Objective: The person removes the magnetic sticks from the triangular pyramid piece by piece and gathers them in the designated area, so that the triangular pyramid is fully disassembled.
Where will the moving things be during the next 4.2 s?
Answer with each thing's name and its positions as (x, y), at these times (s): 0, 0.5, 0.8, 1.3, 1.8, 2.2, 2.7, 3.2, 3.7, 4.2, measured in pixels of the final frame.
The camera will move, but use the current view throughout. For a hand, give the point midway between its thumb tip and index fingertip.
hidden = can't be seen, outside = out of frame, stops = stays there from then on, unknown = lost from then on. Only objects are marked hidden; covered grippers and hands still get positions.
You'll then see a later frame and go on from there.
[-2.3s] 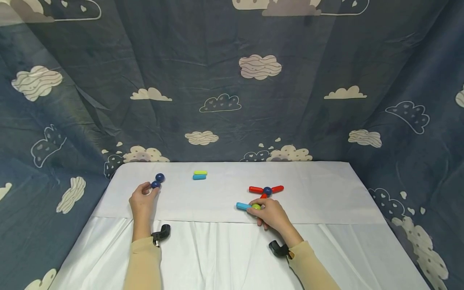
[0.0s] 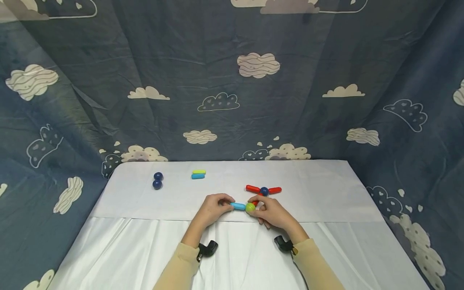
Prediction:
light blue magnetic stick: (238, 206) (239, 208) (235, 204) (207, 185) (198, 182) stops
red magnetic stick: (275, 190) (283, 197) (281, 194) (282, 200) (282, 201) (282, 201) (282, 201) (283, 201) (283, 201) (285, 206)
left hand: (241, 203) (241, 206) (238, 202) (210, 185) (201, 180) (201, 180) (200, 179) (201, 178) (227, 189) (247, 201)

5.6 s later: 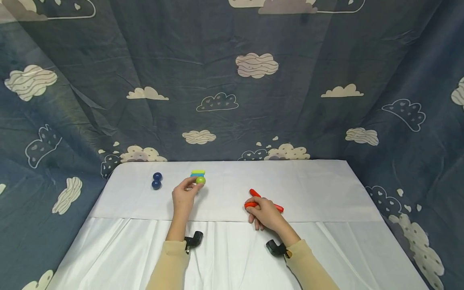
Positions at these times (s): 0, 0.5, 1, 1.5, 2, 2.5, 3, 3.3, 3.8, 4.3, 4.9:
green magnetic ball: (201, 180) (177, 177) (173, 176) (173, 175) stops
red magnetic stick: (255, 193) (255, 193) (254, 194) (254, 194) (254, 194) (254, 193) (252, 194) (249, 195) (241, 200) (237, 203) (237, 204)
red magnetic stick: (279, 208) (279, 208) (278, 208) (278, 208) (278, 207) (278, 207) (276, 206) (272, 204) (264, 204) (260, 204) (256, 196)
red magnetic stick: (252, 205) (251, 205) (251, 205) (251, 205) (251, 205) (251, 205) (250, 205) (248, 207) (242, 214) (240, 217) (248, 213)
dark blue magnetic ball: hidden hidden hidden hidden hidden hidden (262, 199) (260, 199) (252, 202) (249, 204) (248, 200)
left hand: (209, 180) (184, 177) (180, 176) (178, 177) (179, 177) (185, 178) (206, 180) (223, 185) (238, 196) (241, 200) (242, 203)
right hand: (251, 206) (251, 206) (250, 206) (251, 207) (251, 207) (250, 206) (251, 207) (249, 209) (244, 217) (242, 219) (257, 198)

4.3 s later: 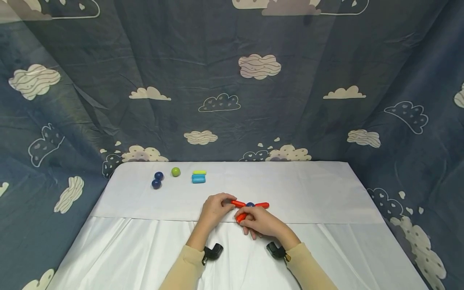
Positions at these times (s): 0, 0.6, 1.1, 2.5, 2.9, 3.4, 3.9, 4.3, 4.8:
red magnetic stick: (239, 204) (239, 204) (243, 209) (237, 200) (221, 192) (201, 187) stops
red magnetic stick: (262, 205) (258, 197) (256, 192) (255, 196) stops
red magnetic stick: (241, 217) (249, 214) (255, 216) (256, 222) stops
left hand: (242, 201) (243, 204) (247, 211) (240, 198) (224, 190) (205, 185) (201, 184) (200, 184) (214, 186)
right hand: (244, 220) (259, 199) (257, 202) (256, 207) stops

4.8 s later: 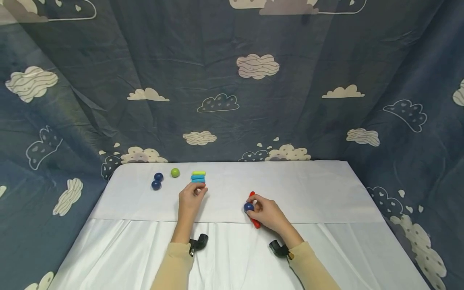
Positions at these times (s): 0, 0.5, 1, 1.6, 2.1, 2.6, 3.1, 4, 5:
red magnetic stick: (252, 196) (239, 200) (231, 204) (233, 207) (233, 208) (227, 201) (199, 190) stops
red magnetic stick: (256, 222) (253, 223) (252, 211) (255, 210) stops
dark blue magnetic ball: (249, 208) (241, 211) (240, 212) (245, 209) stops
left hand: (213, 187) (236, 199) (237, 201) (237, 204) (237, 206) (231, 200) (203, 189) (200, 189) (230, 195)

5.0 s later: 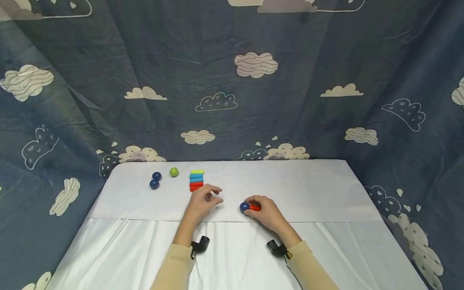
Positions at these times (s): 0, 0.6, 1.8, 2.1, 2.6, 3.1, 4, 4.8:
red magnetic stick: (255, 208) (251, 209) (247, 203) stops
dark blue magnetic ball: (244, 207) (240, 209) (233, 204) (220, 193) (172, 180) (165, 186) stops
left hand: (229, 195) (247, 207) (241, 203) (227, 193) (181, 180) (172, 185) (169, 184) (234, 191)

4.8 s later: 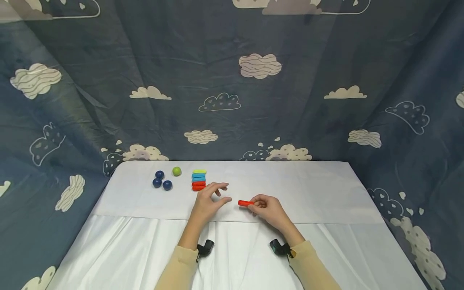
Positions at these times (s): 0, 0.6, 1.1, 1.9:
red magnetic stick: (246, 203) (227, 197) (208, 194) (200, 194)
left hand: (236, 191) (229, 197) (211, 193) (203, 192)
right hand: (255, 204) (237, 198) (219, 194) (214, 194)

